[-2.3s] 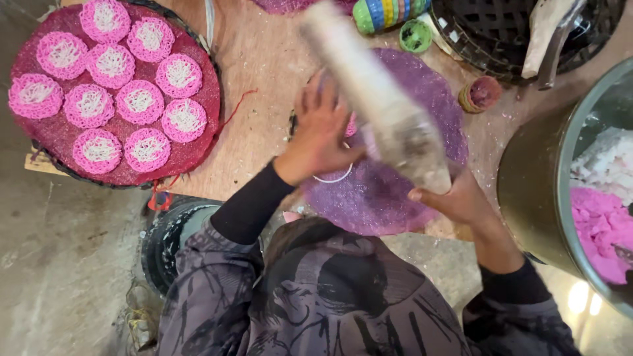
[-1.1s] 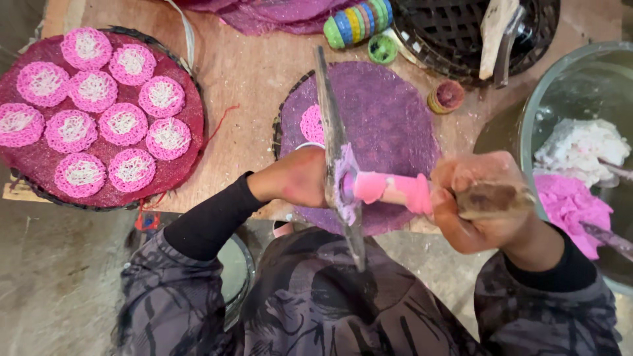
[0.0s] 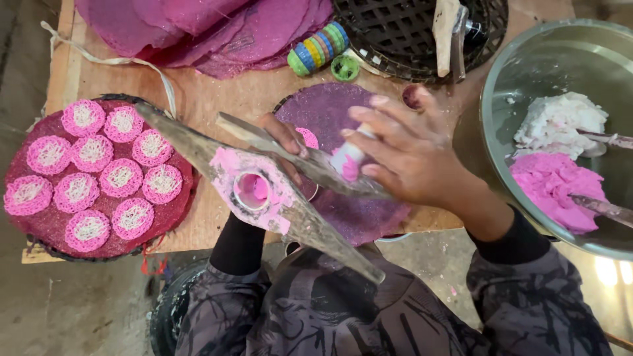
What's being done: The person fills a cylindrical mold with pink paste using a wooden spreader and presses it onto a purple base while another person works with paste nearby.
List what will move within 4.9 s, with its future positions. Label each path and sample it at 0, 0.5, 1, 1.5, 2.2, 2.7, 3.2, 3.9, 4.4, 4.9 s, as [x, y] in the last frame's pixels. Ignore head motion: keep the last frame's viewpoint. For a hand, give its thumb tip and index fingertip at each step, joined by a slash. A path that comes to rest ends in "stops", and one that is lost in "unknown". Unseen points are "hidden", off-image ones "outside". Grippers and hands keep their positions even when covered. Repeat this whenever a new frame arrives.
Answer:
cylindrical mold with dark wooden handles: [253, 190] [243, 154] [259, 185] [393, 179] [408, 185] [424, 178] [405, 172] [433, 160] [457, 176] [413, 130]
white plunger with pale wooden handles: [336, 168] [340, 198] [337, 137] [365, 119] [388, 97] [408, 92] [383, 93] [407, 86] [415, 109] [376, 82]
wooden spreader for pink paste: [603, 209] [603, 209] [603, 209] [603, 209] outside outside outside outside outside [556, 202]
left hand: [260, 156]/[283, 155] [258, 164]/[267, 155] [302, 163]/[284, 150] [406, 140]/[381, 123] [409, 150]/[392, 134] [420, 146]/[407, 126] [402, 142]/[380, 130] [430, 130]/[418, 113] [449, 138]/[446, 133] [415, 99]/[385, 92]
right hand: [369, 175]/[356, 148] [371, 203]/[361, 201] [509, 141]/[493, 126] [426, 194]/[431, 178] [590, 206]/[615, 214] [617, 204]/[622, 215] [579, 202]/[584, 206] [592, 217]/[603, 222] [553, 202]/[567, 191] [528, 198]/[535, 189]

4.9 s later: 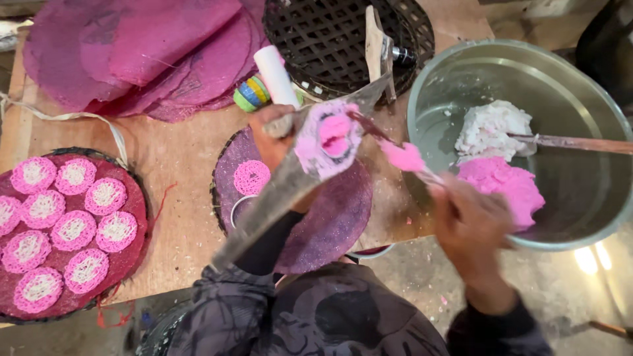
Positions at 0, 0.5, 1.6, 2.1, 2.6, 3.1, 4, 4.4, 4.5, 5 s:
cylindrical mold with dark wooden handles: [326, 140] [271, 127] [241, 213] [248, 239] [225, 219] [217, 227] [231, 210] [229, 221] [233, 216] [226, 198]
white plunger with pale wooden handles: [284, 102] [301, 90] [307, 174] [271, 213] [273, 180] [230, 205] [238, 193] [234, 206] [240, 202] [241, 173]
wooden spreader for pink paste: [440, 185] [544, 197] [480, 196] stops
left hand: [323, 113]/[294, 110] [299, 135]/[285, 106] [267, 224]/[246, 203] [281, 248]/[260, 225] [64, 225]/[116, 166] [95, 214]/[130, 220] [122, 197]/[147, 206] [121, 212]/[143, 219] [129, 207]/[151, 216] [242, 203]/[220, 170]
right hand: [434, 186]/[438, 177] [538, 199]/[537, 198] [308, 205]/[304, 153] [285, 251]/[276, 179] [306, 178]/[312, 194] [277, 200]/[293, 210] [274, 193]/[299, 188] [275, 203]/[304, 204] [280, 200]/[307, 200] [273, 183]/[291, 193]

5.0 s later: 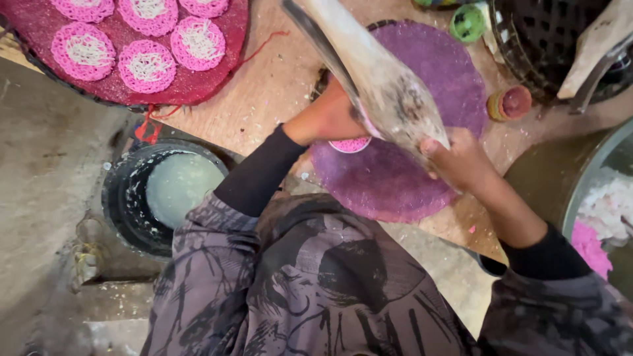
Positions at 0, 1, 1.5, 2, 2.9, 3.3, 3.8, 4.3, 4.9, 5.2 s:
cylindrical mold with dark wooden handles: [364, 114] [322, 105] [322, 103] [319, 102] [358, 148] [432, 183] [412, 190] [432, 188] [388, 126] [409, 160]
white plunger with pale wooden handles: [396, 99] [341, 76] [341, 69] [334, 70] [388, 135] [483, 197] [579, 259] [584, 250] [510, 166] [512, 213]
thin metal ring: [349, 134] [349, 134] [355, 137] [364, 138] [361, 195] stops
left hand: [381, 134]/[386, 81] [362, 108]/[352, 76] [363, 106]/[350, 74] [357, 107]/[343, 76] [410, 176]/[421, 139] [418, 185]/[436, 163] [394, 206]/[394, 185] [415, 209]/[426, 186] [447, 143]/[453, 108] [444, 174]/[451, 144]
right hand: [429, 139]/[422, 157] [383, 145]/[385, 121] [375, 148]/[384, 119] [364, 166]/[366, 118] [539, 177]/[526, 138] [512, 123]/[537, 105] [551, 229]/[602, 222] outside [452, 242]/[450, 236] [547, 222]/[554, 176]

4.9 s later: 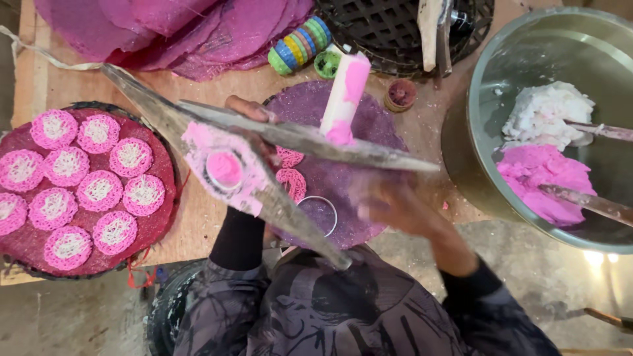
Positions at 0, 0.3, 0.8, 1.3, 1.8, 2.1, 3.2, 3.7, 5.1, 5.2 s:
cylindrical mold with dark wooden handles: [226, 170] [250, 184] [248, 150] [227, 155] [339, 174] [364, 174] [433, 150] [418, 116] [307, 116] [296, 120]
white plunger with pale wooden handles: [334, 138] [355, 170] [353, 192] [353, 149] [378, 97] [389, 90] [418, 77] [377, 70] [403, 181] [387, 196]
wooden spreader for pink paste: [589, 202] [589, 202] [589, 202] [589, 202] outside outside [611, 225] [546, 219] [587, 195] [587, 195]
left hand: [275, 154]/[268, 128] [283, 177]/[277, 154] [292, 167]/[280, 154] [288, 150]/[271, 146] [345, 127]/[319, 116] [365, 115]/[334, 108] [435, 118]/[419, 96] [415, 95]/[401, 78] [357, 87]/[344, 70] [342, 85]/[328, 69]
right hand: [371, 210]/[374, 205] [398, 156]/[388, 119] [381, 210]/[373, 195] [522, 152]/[525, 140] [589, 199]/[588, 199] [590, 197]/[587, 194] [579, 234]/[569, 219] [493, 195]/[498, 169] [437, 148]/[368, 184] [429, 149]/[359, 194]

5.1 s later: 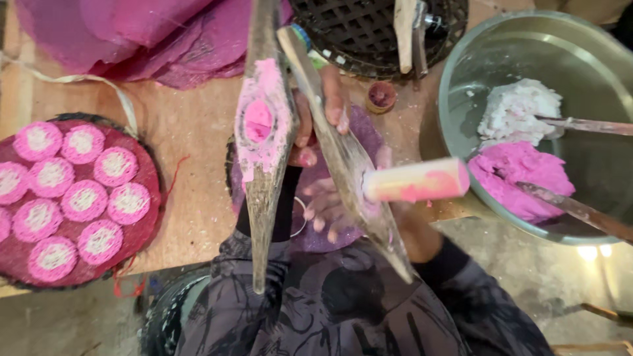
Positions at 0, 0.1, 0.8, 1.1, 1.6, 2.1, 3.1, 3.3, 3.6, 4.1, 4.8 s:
cylindrical mold with dark wooden handles: [262, 124] [252, 128] [294, 190] [292, 193] [373, 116] [377, 104] [254, 182] [251, 182] [250, 181] [251, 183] [248, 179]
white plunger with pale wooden handles: [361, 186] [344, 200] [322, 165] [313, 173] [398, 114] [401, 104] [264, 158] [257, 159] [260, 157] [259, 162] [254, 162]
left hand: [309, 94]/[298, 78] [294, 92]/[283, 78] [307, 206]/[289, 184] [296, 206]/[283, 189] [221, 216]/[204, 210] [224, 187]/[218, 186] [131, 148]/[168, 155] [124, 151]/[161, 158] [118, 158]/[159, 162] [134, 151]/[165, 167] [138, 151]/[162, 169]
right hand: [390, 151]/[325, 189] [383, 153]/[314, 199] [325, 205]/[334, 131] [324, 220]/[319, 163] [380, 171]/[373, 152] [379, 152]/[380, 134] [311, 159]/[318, 180] [303, 160]/[312, 178] [307, 158]/[313, 171] [300, 167]/[309, 181] [287, 169]/[316, 169]

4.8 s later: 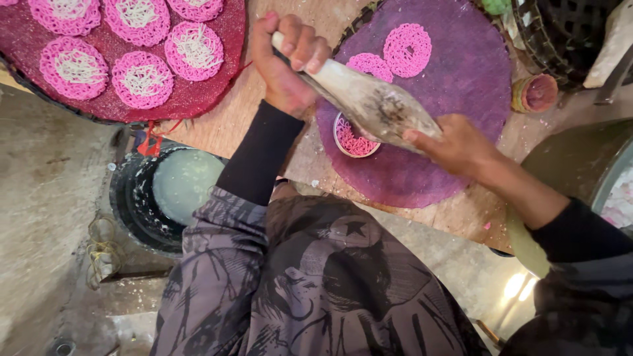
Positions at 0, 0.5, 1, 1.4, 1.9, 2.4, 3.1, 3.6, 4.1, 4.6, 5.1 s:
cylindrical mold with dark wooden handles: [364, 124] [373, 134] [373, 117] [329, 101] [332, 110] [460, 210] [442, 190] [472, 211] [587, 225] [578, 217] [594, 219]
white plunger with pale wooden handles: [384, 109] [393, 121] [410, 96] [351, 69] [346, 80] [534, 222] outside [589, 142] outside [624, 136] outside
thin metal ring: [357, 134] [357, 134] [357, 134] [358, 138] [392, 175] [396, 183] stops
left hand: [268, 12]/[281, 52] [281, 20]/[306, 50] [412, 130]/[410, 82] [376, 108]/[366, 80] [376, 111]/[369, 86] [470, 180]/[471, 172] [452, 218]/[476, 189] [524, 182]/[527, 151] [616, 193]/[619, 176] [599, 175]/[600, 169] [610, 183]/[619, 174]
right hand: [407, 136]/[431, 153] [424, 144]/[440, 172] [458, 135]/[428, 141] [348, 157]/[385, 114] [390, 195]/[435, 151] outside outside [576, 232]/[587, 216] [613, 322]/[614, 329] [618, 300]/[613, 298] [606, 316]/[608, 311]

